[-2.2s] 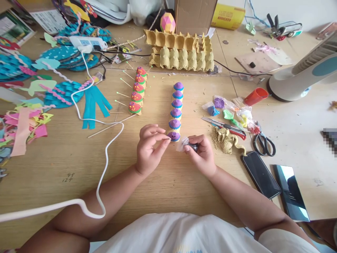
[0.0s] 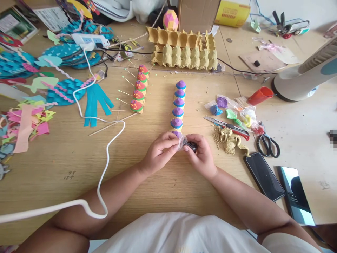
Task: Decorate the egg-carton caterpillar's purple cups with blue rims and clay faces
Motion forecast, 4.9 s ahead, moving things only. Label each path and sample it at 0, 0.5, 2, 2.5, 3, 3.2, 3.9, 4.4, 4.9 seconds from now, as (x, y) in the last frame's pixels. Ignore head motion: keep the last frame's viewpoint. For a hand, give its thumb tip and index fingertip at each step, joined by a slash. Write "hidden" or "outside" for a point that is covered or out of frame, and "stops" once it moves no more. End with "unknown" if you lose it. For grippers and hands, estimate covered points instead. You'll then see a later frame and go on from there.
left hand: (178, 145)/(185, 145) (181, 148)/(178, 148) (181, 150)/(182, 146) (180, 147)/(181, 147) (180, 148)/(181, 149) (173, 142)/(174, 140) (179, 149)/(177, 137) (178, 147)/(178, 138) (177, 146)/(175, 135)
right hand: (184, 147)/(186, 138) (181, 151)/(181, 142) (183, 149)/(184, 153) (182, 149)/(180, 147) (181, 150)/(183, 150) (184, 145)/(185, 146) (182, 147)/(178, 139) (182, 147)/(177, 140) (186, 145)/(180, 142)

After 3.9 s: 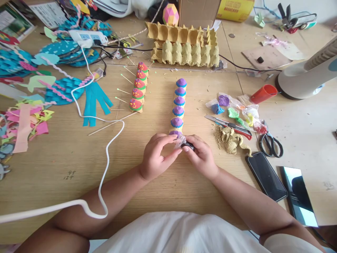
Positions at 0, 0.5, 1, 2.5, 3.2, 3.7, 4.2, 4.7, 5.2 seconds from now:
small clear bag of black clay: (186, 144) (185, 144) (185, 141) (204, 121) stops
tiny piece of black clay: (176, 141) (176, 142) (175, 138) (182, 147) hidden hidden (182, 151) (183, 155) (183, 150)
left hand: (179, 149)/(177, 137) (178, 147)/(178, 138) (177, 146)/(175, 135) (161, 155)/(183, 145) (175, 164)/(190, 152) (178, 168)/(191, 154) (166, 161)/(184, 151) (172, 164)/(189, 153) (170, 159)/(187, 151)
right hand: (183, 147)/(179, 140) (182, 147)/(177, 140) (187, 145)/(180, 142) (185, 150)/(186, 138) (181, 153)/(184, 138) (178, 157)/(182, 139) (181, 152)/(185, 134) (178, 156)/(182, 136) (181, 151)/(182, 140)

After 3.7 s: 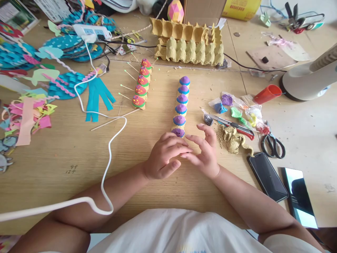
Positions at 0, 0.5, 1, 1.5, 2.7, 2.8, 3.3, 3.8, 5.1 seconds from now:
left hand: (181, 165)/(194, 152) (170, 158)/(187, 149) (176, 161)/(191, 151) (174, 156)/(190, 149) (186, 150)/(186, 143) (187, 150)/(187, 143) (185, 150)/(187, 143) (185, 150)/(186, 150) (178, 141)/(181, 139)
right hand: (181, 154)/(185, 137) (183, 149)/(188, 132) (180, 154)/(185, 134) (183, 149)/(185, 138) (186, 152)/(182, 155) (184, 154)/(183, 155) (192, 143)/(190, 156) (191, 147)/(187, 159) (190, 138)/(187, 149)

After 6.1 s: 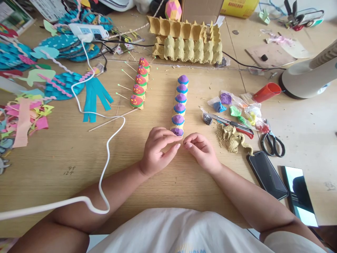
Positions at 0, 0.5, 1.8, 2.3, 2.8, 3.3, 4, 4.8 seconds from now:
left hand: (178, 143)/(182, 139) (177, 142)/(182, 139) (183, 147)/(185, 144) (183, 147)/(183, 146) (183, 148)/(183, 146) (183, 148)/(183, 148) (181, 147)/(184, 143) (181, 146)/(182, 147)
right hand: (186, 143)/(186, 145) (187, 142)/(186, 145) (186, 141)/(185, 153) (185, 143)/(184, 155) (184, 145)/(184, 157) (187, 144)/(183, 155) (186, 145)/(184, 149) (185, 148)/(183, 154)

